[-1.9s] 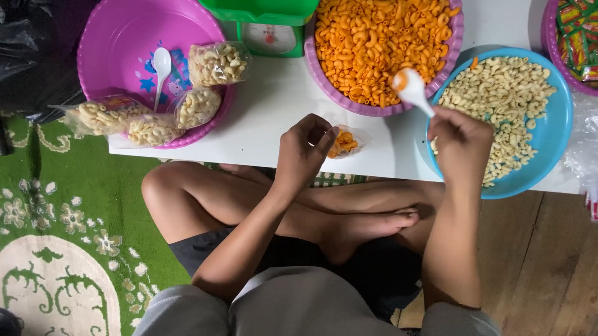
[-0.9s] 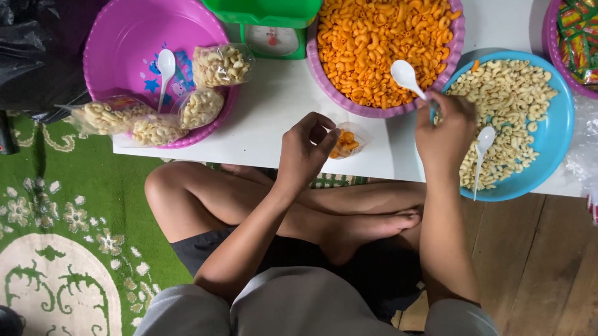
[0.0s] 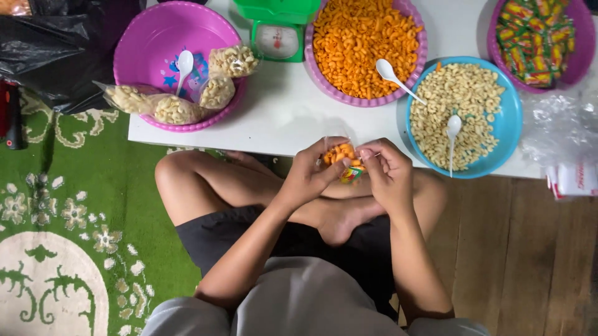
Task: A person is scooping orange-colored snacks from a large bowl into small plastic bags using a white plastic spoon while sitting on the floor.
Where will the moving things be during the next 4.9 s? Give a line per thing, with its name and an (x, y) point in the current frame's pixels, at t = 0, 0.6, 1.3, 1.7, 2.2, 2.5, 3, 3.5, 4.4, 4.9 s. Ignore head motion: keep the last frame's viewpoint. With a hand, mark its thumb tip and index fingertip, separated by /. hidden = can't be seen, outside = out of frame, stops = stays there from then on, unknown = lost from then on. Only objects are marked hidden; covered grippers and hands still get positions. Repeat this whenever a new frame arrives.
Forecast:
small clear plastic bag of orange snacks: (343, 160) (345, 188) (351, 194) (350, 190) (348, 185) (346, 186) (345, 188) (349, 190) (349, 182) (346, 144)
left hand: (347, 166)/(349, 144) (358, 197)/(352, 177) (354, 185)/(349, 173) (358, 188)/(353, 172) (360, 191)/(351, 167) (358, 183)/(353, 167) (348, 178)/(348, 170) (346, 172)/(336, 182) (348, 159)/(351, 159) (331, 134)/(334, 131)
right hand: (363, 150)/(356, 152) (369, 179)/(362, 178) (367, 175)/(363, 177) (370, 172)/(363, 177) (369, 170)/(357, 169) (371, 169)/(361, 169) (360, 173)/(354, 175) (366, 170)/(356, 175) (366, 158)/(359, 161) (361, 141)/(351, 142)

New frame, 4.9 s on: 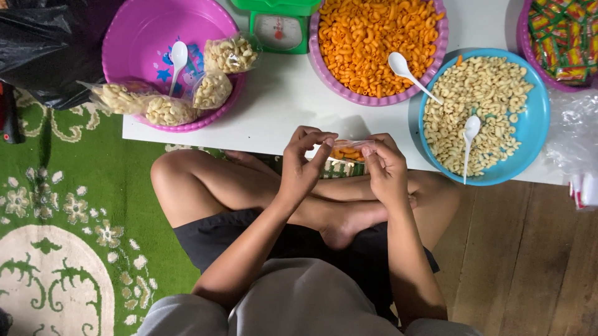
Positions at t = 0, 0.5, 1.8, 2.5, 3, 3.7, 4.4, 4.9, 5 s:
white plastic spoon: (410, 76) (410, 76) (410, 76) (410, 76) (409, 73) (429, 70) (412, 67) (390, 104) (379, 112)
small clear plastic bag of orange snacks: (348, 151) (343, 145) (344, 142) (346, 141) (348, 128) (347, 118) stops
left hand: (332, 141)/(335, 137) (334, 136)/(333, 138) (339, 146)/(338, 132) (329, 143)/(328, 137) (328, 126)/(331, 122) (330, 116)/(332, 112) stops
right hand: (365, 147)/(354, 147) (361, 147)/(352, 140) (366, 139)/(364, 128) (366, 135)/(365, 125) (412, 93)/(416, 85) (437, 83)/(436, 78) (420, 82)/(416, 75) (408, 119)/(399, 109) (396, 123)/(389, 116)

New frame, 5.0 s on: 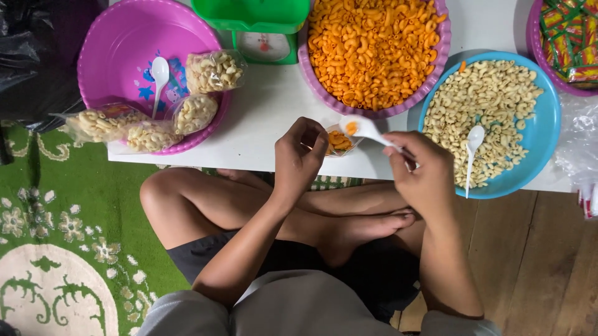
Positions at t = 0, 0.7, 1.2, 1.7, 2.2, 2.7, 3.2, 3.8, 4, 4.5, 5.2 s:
white plastic spoon: (374, 134) (424, 106) (402, 90) (402, 86) (405, 86) (391, 125) (417, 114) (402, 123) (392, 120) (399, 107) (389, 136)
right hand: (392, 147)/(384, 141) (443, 125)/(433, 110) (420, 100)/(409, 90) (416, 100)/(408, 91) (419, 100)/(412, 90) (413, 141)/(403, 125) (439, 129)/(427, 116) (426, 130)/(413, 124) (411, 125)/(400, 121) (413, 115)/(407, 108) (414, 147)/(402, 135)

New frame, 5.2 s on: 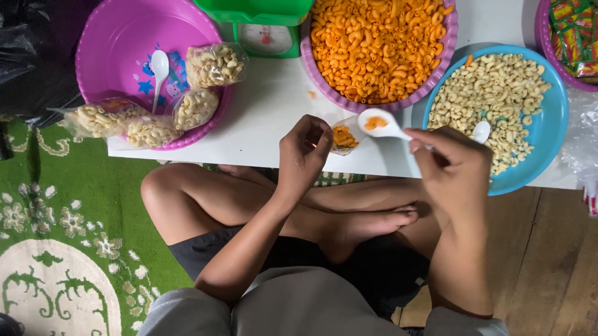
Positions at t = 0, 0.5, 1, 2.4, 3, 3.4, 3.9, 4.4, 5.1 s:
white plastic spoon: (393, 131) (408, 107) (410, 83) stops
small clear plastic bag of orange snacks: (345, 137) (345, 137) (343, 138) (343, 225) (347, 234) (349, 231) (345, 223) (346, 213) (346, 201)
left hand: (328, 131)/(329, 137) (328, 134)/(330, 134) (326, 137)/(328, 136) (340, 214)/(341, 215) (351, 222)/(352, 217) (350, 219)/(351, 210) (346, 205)/(347, 202) (353, 190)/(356, 190) (350, 178)/(349, 184)
right hand: (419, 142)/(407, 130) (434, 126)/(420, 114) (419, 103)/(426, 87) (349, 217)/(348, 206) (356, 218)/(353, 215) (356, 210)/(353, 207) (359, 198)/(356, 198) (357, 188)/(358, 184) (360, 173)/(355, 180)

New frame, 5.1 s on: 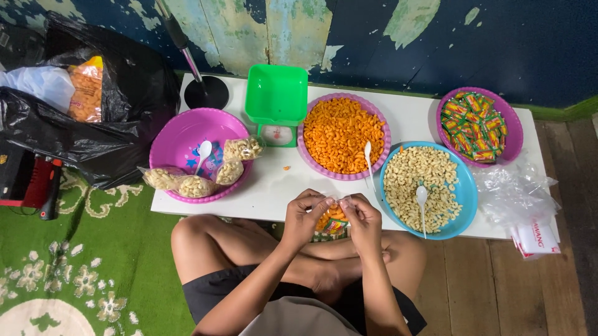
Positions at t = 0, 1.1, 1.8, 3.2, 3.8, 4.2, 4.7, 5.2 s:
small clear plastic bag of orange snacks: (333, 219) (332, 219) (332, 220) (332, 219) (329, 208) stops
left hand: (334, 199)/(333, 205) (330, 196)/(329, 210) (331, 197)/(332, 205) (329, 198)/(334, 198) (321, 197)/(324, 189) (321, 200)/(320, 191) (317, 199)/(323, 194) (318, 203)/(324, 199)

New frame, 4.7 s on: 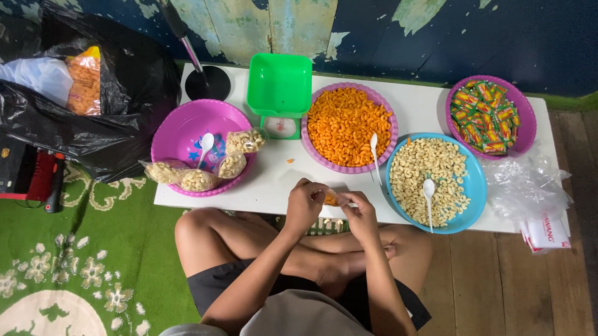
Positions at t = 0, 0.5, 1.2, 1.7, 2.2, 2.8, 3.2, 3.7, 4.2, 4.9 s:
white plastic spoon: (375, 152) (375, 152) (375, 148) (378, 145) (377, 142) (383, 143) (380, 143) (372, 154) (351, 175) (384, 167)
small clear plastic bag of orange snacks: (332, 198) (333, 199) (334, 186) stops
left hand: (320, 193)/(327, 188) (322, 197)/(328, 193) (323, 178)/(328, 175) stops
right hand: (342, 204)/(336, 198) (344, 198)/(342, 194) (373, 166)/(378, 162) (384, 160)/(384, 159) (380, 154)/(382, 150) (390, 154)/(386, 149) (386, 155)/(382, 152) (382, 171)/(378, 168) (365, 192)/(358, 184) (393, 177)/(389, 174)

